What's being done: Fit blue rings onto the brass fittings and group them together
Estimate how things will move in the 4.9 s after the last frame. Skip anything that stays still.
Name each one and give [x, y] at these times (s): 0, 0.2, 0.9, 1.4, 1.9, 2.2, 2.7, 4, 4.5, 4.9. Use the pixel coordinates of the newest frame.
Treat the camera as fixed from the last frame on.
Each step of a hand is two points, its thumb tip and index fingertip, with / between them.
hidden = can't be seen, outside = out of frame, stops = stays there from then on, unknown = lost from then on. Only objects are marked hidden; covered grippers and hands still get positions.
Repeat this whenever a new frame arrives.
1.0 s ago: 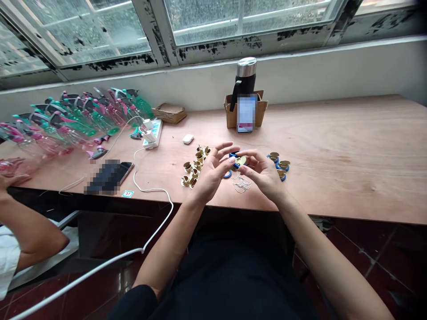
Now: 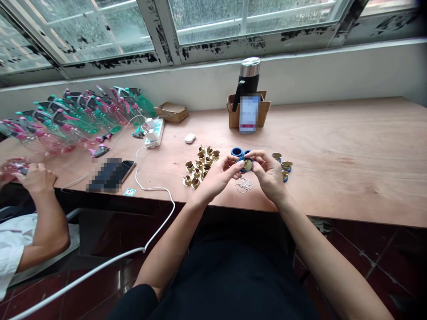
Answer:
blue ring: [244, 166] [243, 166] [241, 167] [241, 172] [244, 171] [244, 171] [242, 174] [244, 176] [245, 172] [245, 175]
left hand: [246, 162]/[243, 164] [243, 161]/[242, 169] [240, 158]/[239, 172] [242, 157]/[243, 174] [242, 158]/[244, 176] [243, 158]/[243, 174] [243, 159]/[242, 177] [245, 162]/[242, 180] [245, 159]/[246, 174] [247, 161]/[242, 175]

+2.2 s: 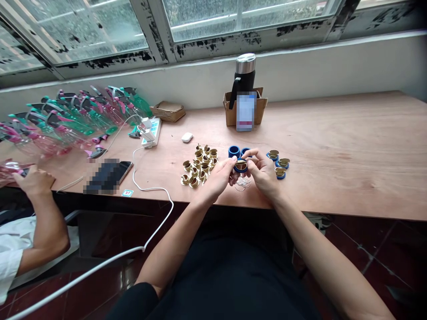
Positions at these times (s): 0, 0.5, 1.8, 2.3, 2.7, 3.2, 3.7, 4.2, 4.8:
brass fitting with hinged lid: [241, 165] [239, 168] [241, 171] [242, 166] [242, 170] [242, 166] [235, 161] [238, 159] [238, 157]
blue ring: [241, 169] [239, 172] [241, 174] [242, 170] [242, 173] [242, 169] [235, 164] [238, 162] [237, 160]
left hand: [240, 156]/[240, 172] [239, 157]/[239, 175] [242, 160]/[239, 178] [242, 157]/[243, 172] [243, 159]/[239, 173] [242, 158]/[241, 171] [233, 155]/[233, 166] [238, 163]/[241, 168] [236, 155]/[239, 165]
right hand: [245, 160]/[244, 159] [243, 161]/[242, 162] [240, 161]/[240, 163] [244, 156]/[245, 157] [242, 161]/[241, 160] [243, 157]/[244, 158] [240, 162]/[238, 157] [240, 161]/[240, 155] [237, 164]/[241, 155]

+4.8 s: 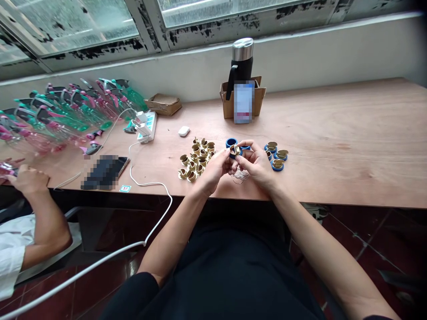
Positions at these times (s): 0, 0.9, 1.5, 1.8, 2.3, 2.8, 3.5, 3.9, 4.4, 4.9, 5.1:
brass fitting with hinged lid: [235, 149] [221, 145] [217, 145] [219, 151] [228, 160] [230, 173] hidden hidden hidden hidden hidden
blue ring: [234, 153] [221, 148] [218, 147] [219, 147] [227, 156] hidden hidden hidden hidden hidden hidden
thin wire spring clip: hidden hidden [234, 166] [234, 164] [238, 159] stops
left hand: [233, 147]/[236, 158] [217, 141]/[219, 152] [215, 139]/[221, 150] [214, 142]/[223, 149] [234, 152]/[231, 152] [247, 161]/[238, 163] [248, 163]/[243, 168] [242, 157]/[236, 163] stops
right hand: [234, 157]/[238, 148] [234, 164]/[230, 164] [240, 167]/[233, 169] [240, 168]/[232, 165] [238, 158]/[241, 151] [236, 157]/[241, 151] [237, 154]/[242, 151] [238, 151]/[240, 148] [240, 149]/[238, 156] stops

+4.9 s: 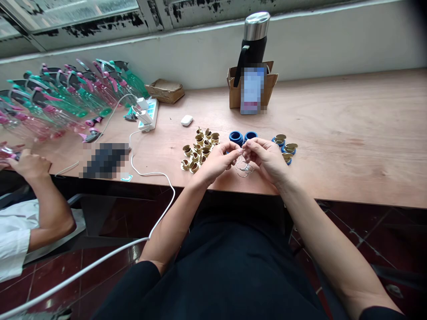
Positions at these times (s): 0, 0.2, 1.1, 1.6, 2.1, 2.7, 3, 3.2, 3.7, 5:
brass fitting with hinged lid: hidden hidden hidden hidden [233, 150] [237, 154] [237, 147] [233, 143] [240, 143] [241, 146]
blue ring: hidden hidden hidden hidden [231, 147] [231, 144] [231, 143] [231, 142] [237, 140] [239, 146]
left hand: [246, 150]/[241, 155] [246, 151]/[240, 155] [243, 152]/[240, 153] [242, 154]/[240, 147] [238, 150]/[239, 143] [242, 135]/[234, 150] [240, 140]/[234, 143] [239, 142]/[232, 138] [240, 141]/[238, 131] [241, 144]/[248, 145]
right hand: [247, 141]/[245, 149] [245, 142]/[243, 150] [240, 146]/[242, 152] [241, 146]/[242, 152] [242, 144]/[244, 151] [253, 137]/[251, 143] [260, 134]/[258, 140] [258, 138]/[255, 144] [256, 140]/[253, 145] [250, 143]/[250, 151]

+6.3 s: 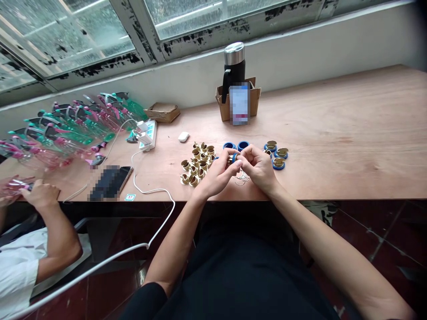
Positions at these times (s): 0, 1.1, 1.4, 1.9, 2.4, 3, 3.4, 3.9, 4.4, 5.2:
brass fitting with hinged lid: [233, 159] [234, 163] [232, 160] [227, 156] [231, 155] [226, 157] [262, 137] [287, 141] [284, 142] [277, 143]
blue ring: [234, 159] [233, 165] [230, 162] [229, 159] [227, 155] [251, 144] [264, 139] [287, 144] [284, 145] [278, 146]
blue ring: hidden hidden hidden hidden hidden hidden [215, 162] [218, 164] [217, 162] [224, 163]
left hand: [242, 160]/[242, 158] [238, 152]/[232, 162] [234, 150]/[232, 158] [235, 153]/[232, 155] [238, 162]/[234, 153] [237, 159]/[223, 161] [228, 156]/[224, 153] [224, 167]/[225, 160] [210, 165]/[210, 158] [204, 145]/[203, 151]
right hand: [236, 158]/[242, 163] [234, 156]/[241, 166] [234, 156]/[237, 164] [230, 161]/[229, 165] [237, 152]/[237, 157] [232, 168]/[225, 155] [258, 143]/[258, 136] [279, 141]/[278, 141] [276, 136]/[274, 134] [228, 168]/[218, 166]

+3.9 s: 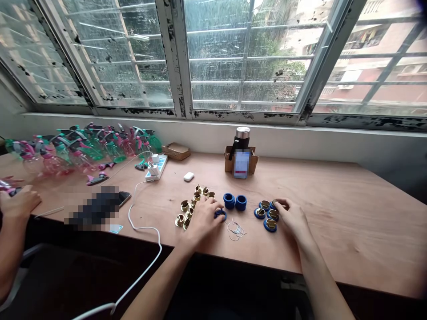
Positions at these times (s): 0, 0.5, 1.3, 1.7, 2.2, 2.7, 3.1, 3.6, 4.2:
blue ring: [218, 212] [217, 210] [224, 212] [230, 207] [231, 209] [232, 210] [232, 214] [232, 213] [236, 210]
brass fitting with hinged lid: hidden [209, 206] [210, 199] [223, 206] [233, 210] [234, 211] [232, 213] [232, 211] [236, 209]
left hand: [223, 216]/[225, 209] [210, 210]/[212, 204] [212, 192]/[208, 196] [230, 209]/[223, 204] [230, 209]/[234, 205] [235, 210]/[234, 203] [234, 206]/[235, 203] [232, 201]/[231, 212] [235, 204]/[234, 214]
right hand: [275, 203]/[274, 201] [273, 198]/[270, 196] [227, 219]/[219, 214] [234, 214]/[232, 211] [230, 215]/[230, 203] [230, 214]/[229, 202] [238, 208]/[233, 203] [237, 209]/[235, 204] [240, 208]/[240, 202]

